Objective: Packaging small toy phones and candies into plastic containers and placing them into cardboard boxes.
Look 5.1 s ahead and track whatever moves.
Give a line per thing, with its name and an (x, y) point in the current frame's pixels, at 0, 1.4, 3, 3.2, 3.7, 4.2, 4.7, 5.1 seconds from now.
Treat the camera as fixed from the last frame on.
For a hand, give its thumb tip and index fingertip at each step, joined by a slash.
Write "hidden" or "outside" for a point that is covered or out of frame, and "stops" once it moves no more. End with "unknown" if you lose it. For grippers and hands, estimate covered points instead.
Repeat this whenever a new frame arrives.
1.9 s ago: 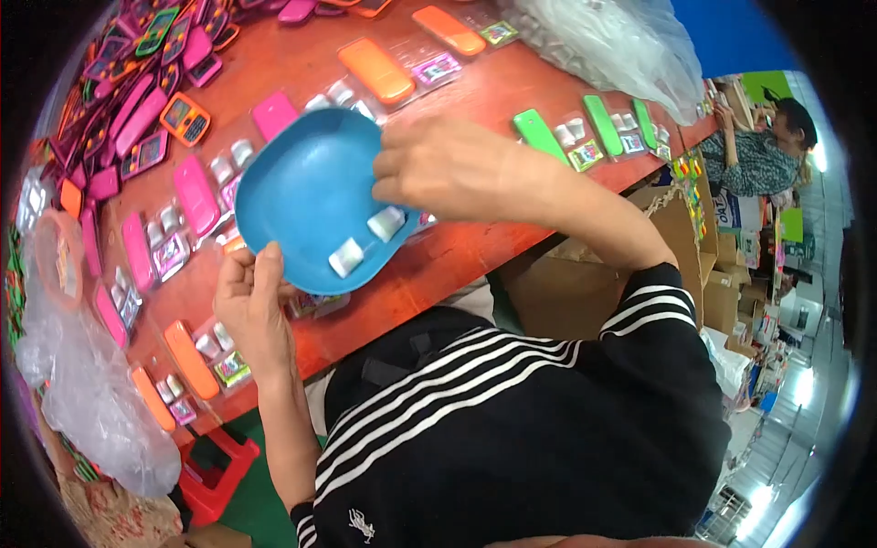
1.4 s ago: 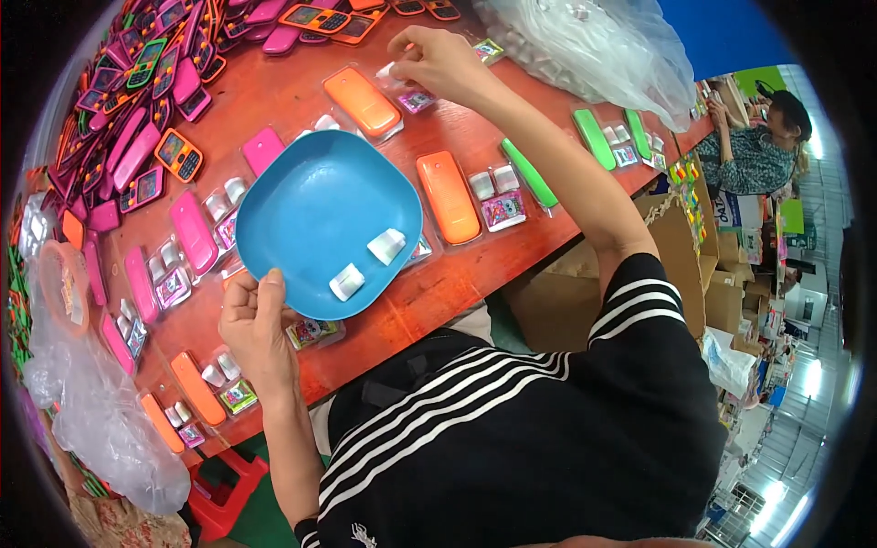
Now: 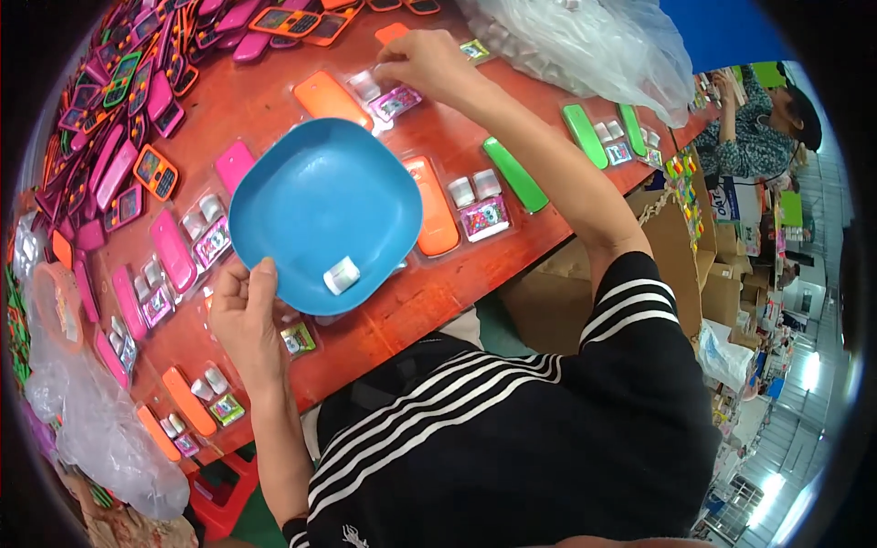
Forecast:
small blue plastic bowl: (325, 215) (346, 237) (370, 244) (374, 244) (332, 195) outside stops
white wrapped candy: hidden hidden outside outside (557, 53) (511, 146) (308, 255) (298, 318)
left hand: (260, 258)/(262, 265) (272, 279)/(273, 285) (297, 281)/(295, 289) (297, 283)/(297, 288) (249, 232)/(257, 239) (377, 33)/(371, 48) (297, 269)/(292, 252) (279, 334)/(278, 308)
right hand: (377, 71)/(383, 60) (438, 25)/(434, 11) outside outside (600, 55)/(580, 37) (535, 147)/(504, 126) (453, 194)/(434, 174) (379, 218)/(346, 241)

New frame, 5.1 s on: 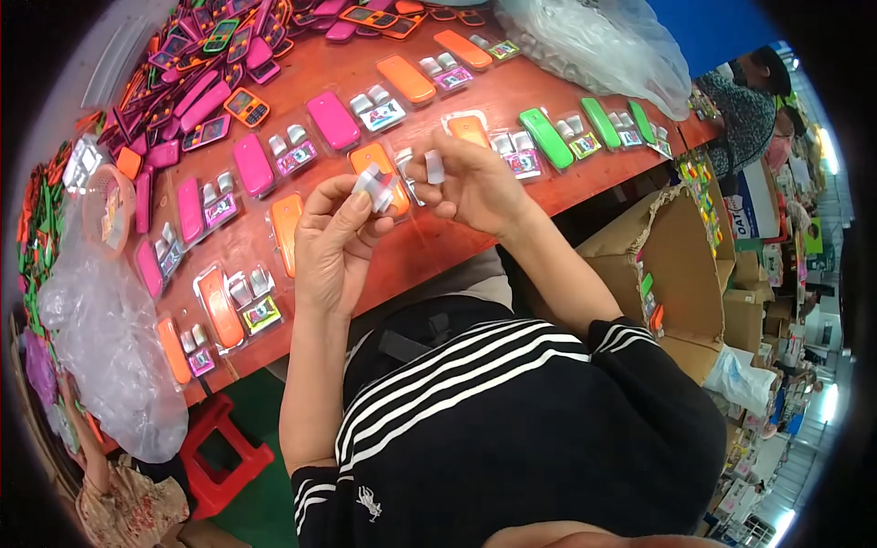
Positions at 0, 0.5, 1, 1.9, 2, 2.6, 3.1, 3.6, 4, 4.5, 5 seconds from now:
white wrapped candy: (373, 186) (365, 193) (360, 184) (434, 135) (447, 126) (500, 34) hidden hidden hidden hidden hidden
orange phone pack with pink candy: (184, 348) (184, 348) (184, 348) (184, 348) (184, 348) (184, 348) (184, 348) (184, 348) (190, 342) (225, 386) (266, 397)
orange phone pack with yellow candy: (236, 303) (236, 303) (236, 303) (236, 303) (236, 303) (236, 303) (236, 303) (236, 303) (236, 303) (228, 299) (248, 378)
left hand: (355, 193)/(357, 180) (346, 200)/(349, 193) (342, 190)/(345, 181) (423, 138)/(421, 132) (435, 132)/(432, 127) (426, 156)/(424, 144) (341, 297)/(352, 281) (186, 361)/(178, 364) (177, 367)/(174, 381) (215, 417)/(214, 414) (226, 405)/(233, 371)
right hand: (445, 128)/(417, 147) (372, 206)/(377, 186) (418, 158)/(399, 155) (476, 117)/(464, 103) (469, 127)/(456, 115) (502, 35)/(502, 31) (495, 47)/(488, 40) (478, 35)/(470, 22) (291, 329)/(252, 310) (269, 306)/(234, 301) (289, 375)/(250, 383)

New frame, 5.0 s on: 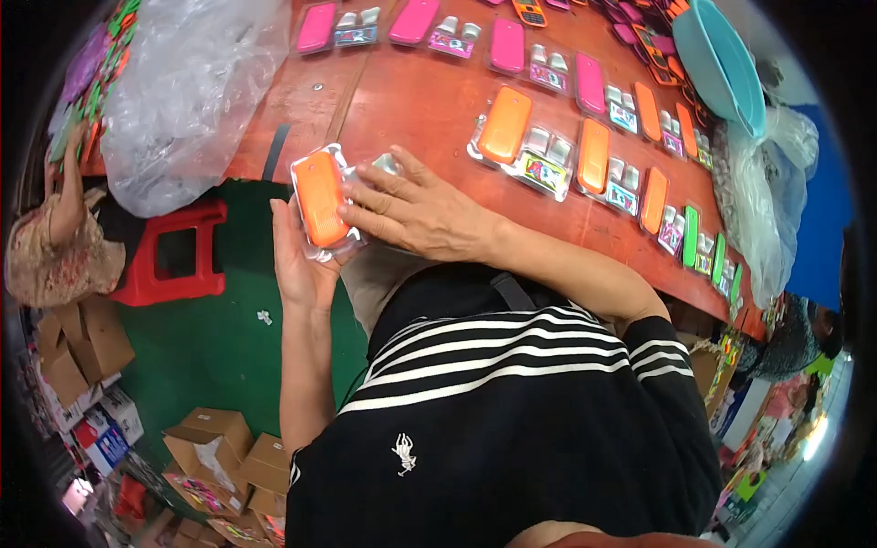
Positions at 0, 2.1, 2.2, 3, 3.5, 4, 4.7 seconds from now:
orange phone pack with pink candy: (336, 230) (618, 269) (618, 265) (640, 438) (578, 441) (575, 445) (569, 449)
orange phone pack with yellow candy: (343, 196) (623, 279) (623, 275) (647, 439) (580, 441) (575, 445) (571, 450)
left hand: (282, 205)/(316, 179) (611, 265)/(605, 239) (610, 261)/(604, 234) (602, 377)/(607, 370) (563, 337)/(566, 328) stops
right hand: (387, 228)/(345, 202) (670, 277)/(660, 267) (669, 280)/(661, 268) (646, 453)/(648, 440) (581, 453)/(578, 447) (575, 456)/(572, 450) (563, 439)/(562, 436)

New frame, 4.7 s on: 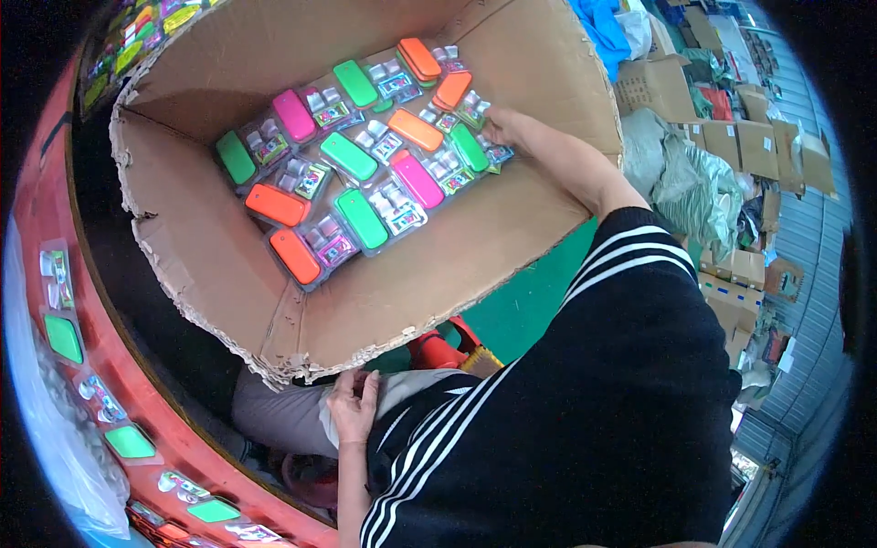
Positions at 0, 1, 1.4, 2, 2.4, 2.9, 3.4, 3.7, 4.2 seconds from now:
orange phone pack with yellow candy: (462, 97) hidden hidden hidden hidden hidden (440, 108) stops
orange phone pack with blue candy: outside outside outside outside outside (336, 543) (331, 541) (345, 546) outside
orange phone pack with pink candy: outside outside outside outside outside (263, 544) outside outside outside
left hand: (365, 380)/(356, 378) (353, 517)/(340, 514) outside outside outside outside outside outside/(322, 545) outside/(322, 545)
right hand: (450, 116)/(446, 122) (252, 443)/(234, 431) outside outside outside (282, 524)/(274, 536) (300, 543)/(290, 544) outside outside

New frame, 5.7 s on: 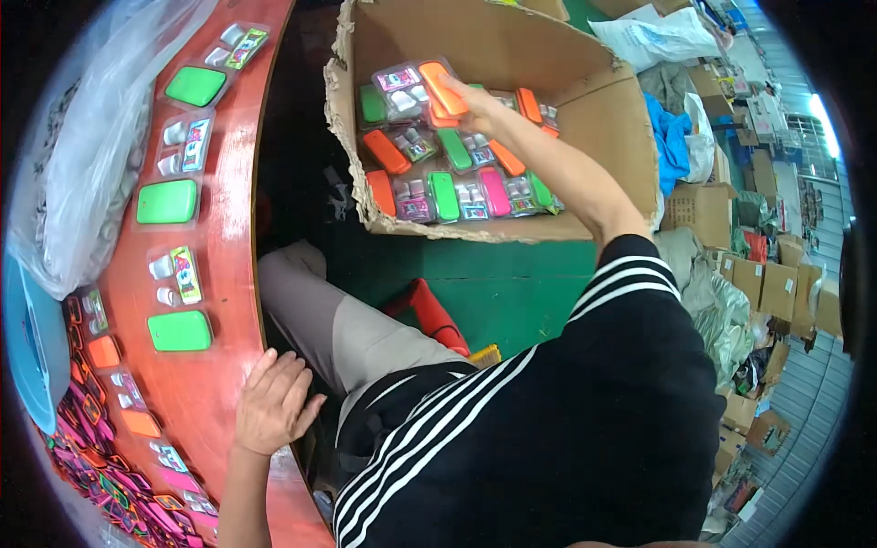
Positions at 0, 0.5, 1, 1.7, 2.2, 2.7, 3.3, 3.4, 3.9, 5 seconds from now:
orange phone pack with yellow candy: (422, 101) (396, 111) (388, 116) (409, 96) (406, 96) hidden hidden hidden hidden hidden
orange phone pack with blue candy: (421, 97) (396, 107) (388, 113) (408, 94) (406, 93) hidden hidden hidden hidden hidden
orange phone pack with pink candy: (418, 90) (393, 101) (384, 109) (407, 89) (392, 93) stops
green phone pack with yellow candy: (178, 307) (178, 307) (178, 307) (178, 307) (178, 307) (178, 307) (195, 348) (202, 355) (205, 347) (203, 402)
green phone pack with blue candy: (174, 178) (174, 178) (174, 178) (174, 178) (174, 178) (171, 184) (164, 311) (182, 323) (207, 321) (198, 376)
green phone pack with yellow candy: (212, 70) (212, 70) (212, 70) (212, 70) (212, 70) (212, 70) (212, 70) (212, 70) (208, 75) (188, 367)
left hand: (315, 396)/(306, 373) (315, 396)/(307, 380) (312, 391)/(303, 375) (315, 391)/(307, 376) (318, 391)/(308, 372) (175, 355)/(197, 359) (184, 359)/(188, 356) (170, 364)/(180, 338) (188, 359)/(183, 332) (184, 349)/(192, 316)
right hand: (437, 76)/(429, 89) (406, 90)/(425, 101) (401, 88)/(403, 100) (412, 69)/(424, 82) (410, 63)/(423, 68) (227, 169)/(197, 173) (220, 282)/(198, 288) (237, 326)/(213, 329) (244, 69)/(215, 64) (220, 360)/(162, 348)

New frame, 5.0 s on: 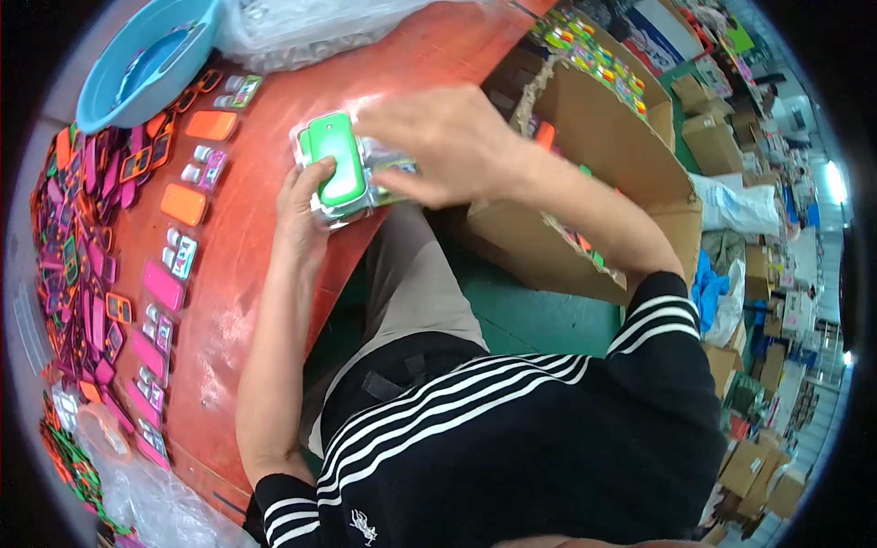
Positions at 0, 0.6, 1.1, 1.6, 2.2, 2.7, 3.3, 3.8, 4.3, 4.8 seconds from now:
green phone pack with yellow candy: (356, 178) (488, 296) (611, 180) (578, 167) (568, 159) (568, 159) hidden hidden hidden hidden
green phone pack with blue candy: (355, 169) (468, 304) (608, 179) (578, 166) (568, 158) (568, 158) hidden hidden hidden hidden
green phone pack with yellow candy: (354, 156) (469, 304) (605, 178) (577, 165) (567, 156) (567, 156) hidden hidden hidden hidden
orange phone pack with yellow candy: (221, 112) (221, 112) (221, 112) (221, 112) (221, 112) (221, 112) (229, 111) (282, 145) (249, 211) (275, 184)
orange phone pack with pink candy: (192, 189) (192, 189) (192, 189) (192, 189) (192, 189) (192, 189) (204, 189) (258, 211) (270, 233) (283, 194)
pink phone pack with blue candy: (170, 271) (170, 271) (170, 271) (170, 271) (170, 271) (170, 271) (174, 274) (212, 305) (233, 284) (232, 261)
left hand: (324, 161)/(333, 156) (449, 257)/(431, 242) (436, 182)/(425, 164) (409, 204)/(401, 187) (409, 203)/(400, 190) (412, 171)/(398, 154) (249, 217)/(211, 195) (330, 257)/(277, 219) (210, 307)/(213, 321) (198, 291)/(206, 296)
right hand: (385, 173)/(356, 124) (478, 280)/(422, 233) (607, 184)/(586, 179) (576, 172)/(571, 180) (567, 167)/(571, 180) (576, 80)/(578, 72) (259, 98)/(235, 98) (337, 132)/(298, 122) (304, 195)/(273, 182) (310, 122)/(308, 128)

